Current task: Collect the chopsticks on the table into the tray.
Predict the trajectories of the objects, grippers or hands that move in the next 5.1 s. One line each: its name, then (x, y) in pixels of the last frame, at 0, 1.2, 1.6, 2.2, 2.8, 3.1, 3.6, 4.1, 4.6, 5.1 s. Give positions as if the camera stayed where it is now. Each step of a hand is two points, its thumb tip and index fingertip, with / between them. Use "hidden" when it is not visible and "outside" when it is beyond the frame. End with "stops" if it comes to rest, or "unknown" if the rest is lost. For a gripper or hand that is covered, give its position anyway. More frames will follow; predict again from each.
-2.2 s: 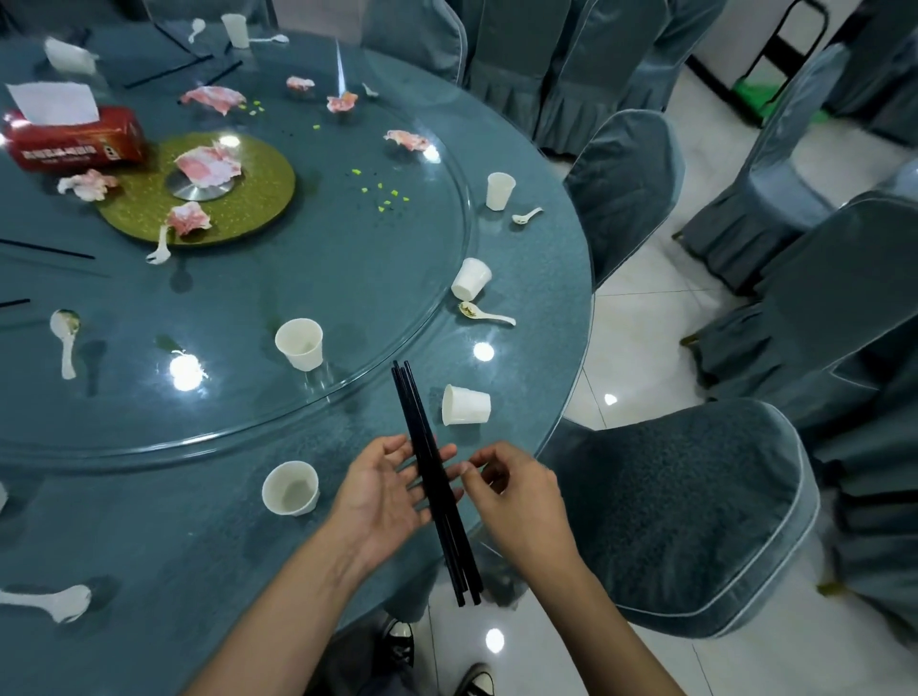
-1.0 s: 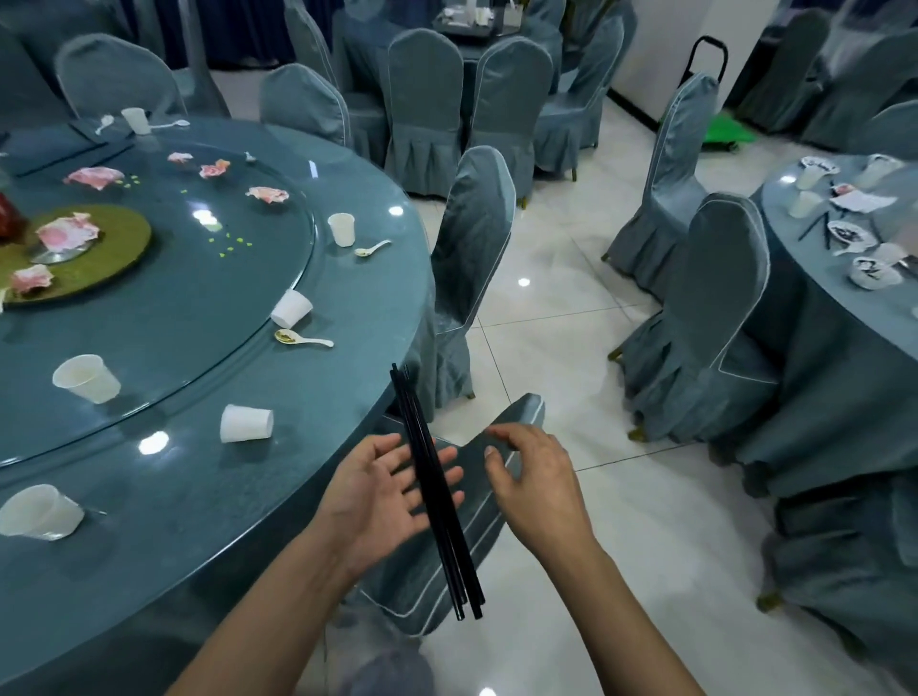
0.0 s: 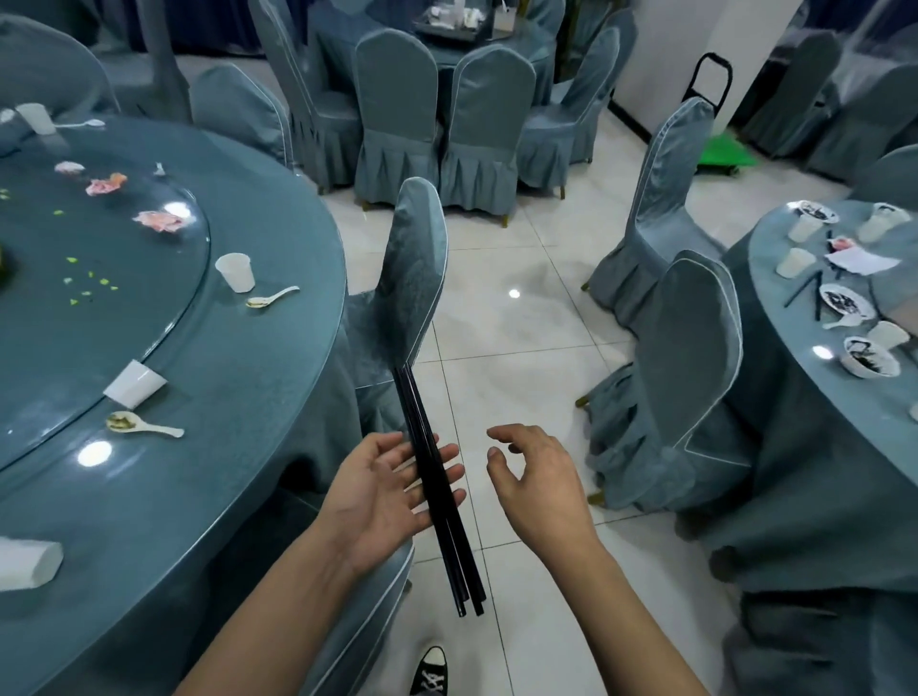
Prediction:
bundle of black chopsticks: (439, 491) (491, 231) (454, 185) (421, 135) (406, 94) (385, 85) (319, 53) (280, 43) (246, 27) (193, 27)
left hand: (408, 442)/(441, 445) (464, 202)/(472, 215) (431, 157)/(437, 173) (398, 116)/(406, 124) (387, 77)/(390, 90) (365, 66)/(368, 79) (299, 38)/(304, 47) (258, 27)/(263, 39) (227, 15)/(229, 24) (171, 11)/(173, 24)
right hand: (494, 449)/(487, 430) (502, 206)/(491, 201) (464, 163)/(454, 161) (425, 115)/(416, 115) (403, 80)/(394, 81) (379, 69)/(371, 70) (322, 43)/(314, 43) (275, 30)/(268, 31) (237, 17)/(230, 18) (187, 23)/(181, 24)

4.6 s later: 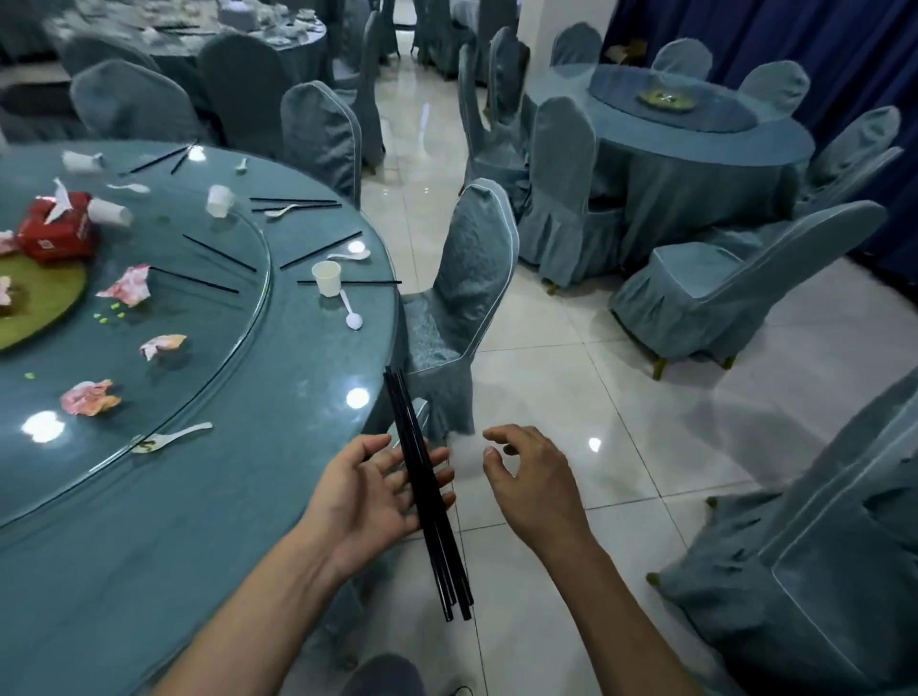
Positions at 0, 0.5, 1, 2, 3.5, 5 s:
bundle of black chopsticks: (427, 494) (431, 375) (414, 312) (396, 263) (374, 276) (294, 260)
black chopstick: (350, 283) (350, 283) (350, 283) (350, 283) (345, 262) (288, 283)
left hand: (395, 448)/(431, 448) (403, 336)/(427, 342) (387, 281)/(406, 293) (372, 249)/(379, 260) (344, 271)/(356, 272) (269, 255)/(282, 258)
right hand: (489, 451)/(482, 435) (477, 354)/(470, 346) (447, 294)/(440, 290) (404, 257)/(398, 259) (382, 261)/(383, 259) (329, 245)/(325, 246)

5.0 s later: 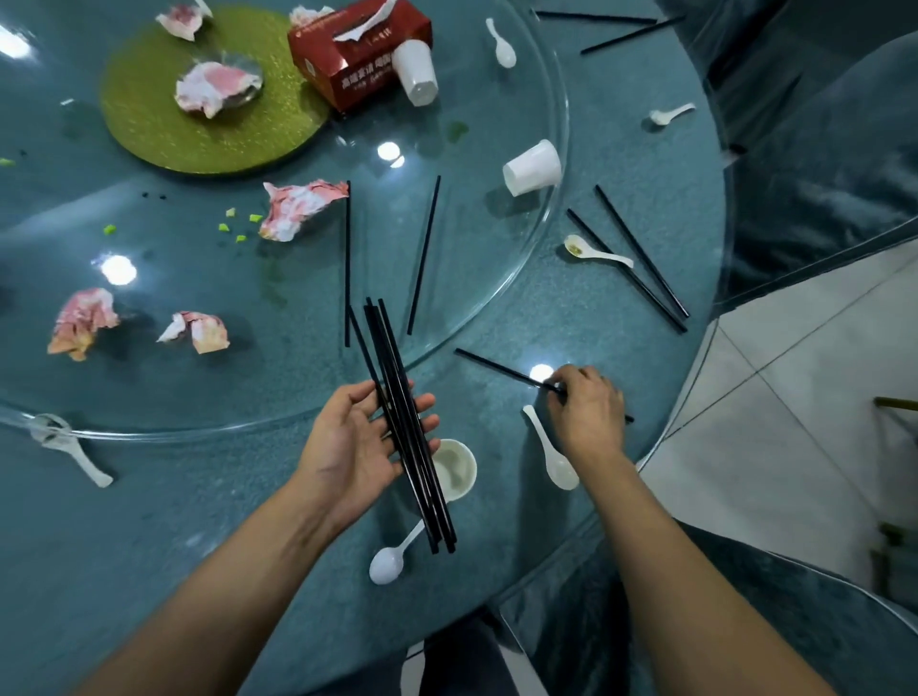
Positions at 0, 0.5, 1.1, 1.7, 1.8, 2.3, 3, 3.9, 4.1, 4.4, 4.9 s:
bundle of black chopsticks: (409, 426) (413, 417) (384, 399) (314, 411) (306, 412) (303, 408) (325, 386) (351, 396) (366, 415) (417, 476) (567, 605)
black chopstick: (541, 383) (524, 353) (387, 388) hidden hidden hidden hidden hidden hidden hidden hidden
pair of black chopsticks: (386, 260) (386, 260) (386, 260) (386, 260) (384, 253) (386, 247) (350, 285) hidden hidden hidden hidden
left hand: (374, 391)/(413, 392) (380, 382)/(419, 382) (333, 366)/(383, 366) (249, 377)/(312, 375) (242, 379)/(305, 375) (247, 376)/(304, 373) (270, 352)/(325, 352) (309, 351)/(358, 358) (330, 366)/(380, 376) (389, 411)/(436, 426) (554, 532)/(594, 541)
right hand: (556, 393)/(555, 384) (544, 377)/(544, 376) (391, 397)/(397, 392) (342, 306)/(409, 265) (332, 309)/(404, 259) (397, 299)/(413, 285) (371, 346)/(378, 350) (386, 414)/(405, 406) (428, 427)/(440, 396) (502, 471)/(510, 428) (710, 615)/(718, 559)

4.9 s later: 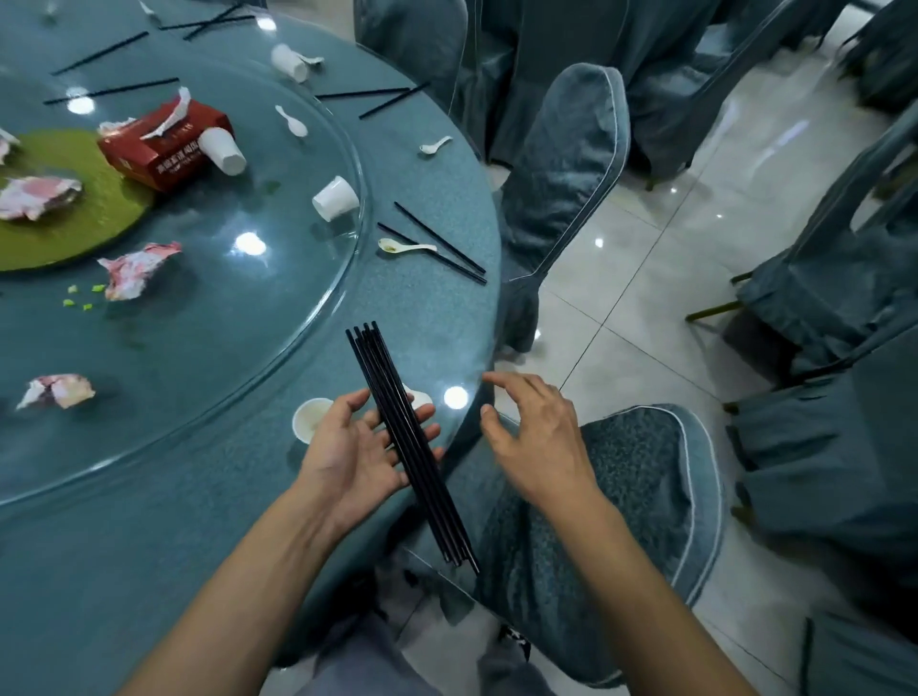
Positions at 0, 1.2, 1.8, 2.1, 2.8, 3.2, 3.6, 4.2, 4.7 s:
bundle of black chopsticks: (410, 446) (651, 493) (760, 404) (729, 362) (629, 264) (587, 243) (561, 233) (524, 253) (513, 253)
left hand: (380, 395)/(420, 402) (628, 437)/(637, 433) (730, 366)/(731, 360) (700, 333)/(700, 327) (597, 246)/(603, 242) (554, 232)/(559, 226) (531, 232)/(532, 224) (490, 255)/(496, 246) (478, 255)/(486, 246)
right hand: (493, 408)/(493, 377) (720, 421)/(704, 387) (787, 339)/(766, 319) (744, 304)/(724, 290) (642, 214)/(623, 207) (586, 195)/(567, 191) (533, 206)/(519, 204) (467, 258)/(468, 242) (474, 243)/(474, 239)

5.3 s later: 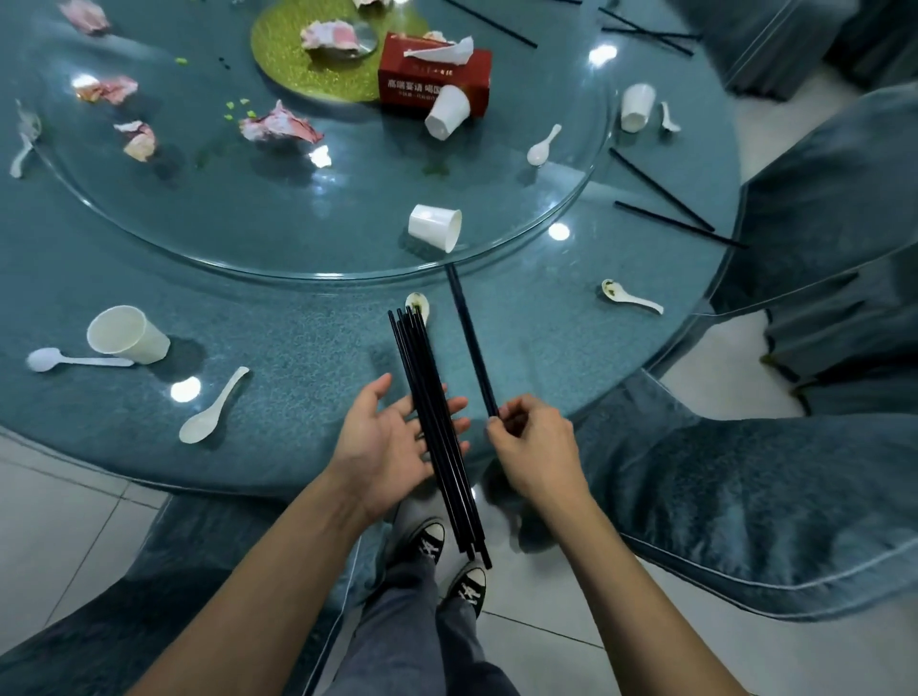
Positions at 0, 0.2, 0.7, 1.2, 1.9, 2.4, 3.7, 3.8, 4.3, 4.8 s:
bundle of black chopsticks: (439, 435) (464, 417) (486, 388) (507, 371) (667, 400) outside outside outside outside outside
pair of black chopsticks: (475, 352) (471, 379) hidden hidden hidden hidden hidden hidden hidden hidden
left hand: (391, 379)/(444, 395) (420, 358)/(471, 376) (462, 330)/(502, 348) (487, 307)/(523, 333) (670, 327)/(686, 354) outside/(914, 430) outside outside outside outside
right hand: (492, 419)/(498, 422) (494, 435)/(503, 441) (516, 423)/(534, 422) (581, 382)/(587, 355) (786, 398)/(788, 361) outside outside outside outside outside

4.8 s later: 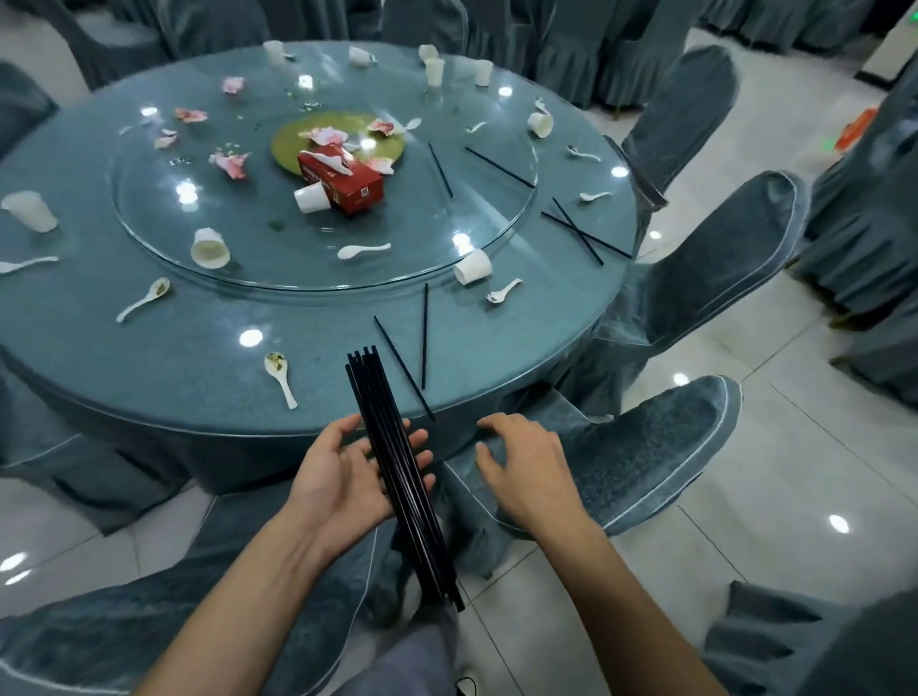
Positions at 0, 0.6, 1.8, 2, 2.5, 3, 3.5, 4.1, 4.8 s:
bundle of black chopsticks: (403, 476) (376, 403) (370, 396) (366, 395) (371, 381) (402, 353) (426, 347) (497, 341) (674, 353)
left hand: (368, 416)/(414, 427) (341, 359)/(380, 368) (335, 366)/(370, 370) (323, 368)/(364, 373) (323, 354)/(370, 360) (365, 326)/(402, 329) (396, 313)/(428, 323) (472, 298)/(503, 314) (643, 304)/(660, 320)
right hand: (480, 440)/(480, 419) (440, 378)/(437, 366) (411, 376)/(433, 363) (423, 375)/(438, 372) (414, 368)/(422, 368) (422, 366)/(428, 361) (449, 340)/(453, 337) (542, 326)/(543, 300) (721, 327)/(709, 299)

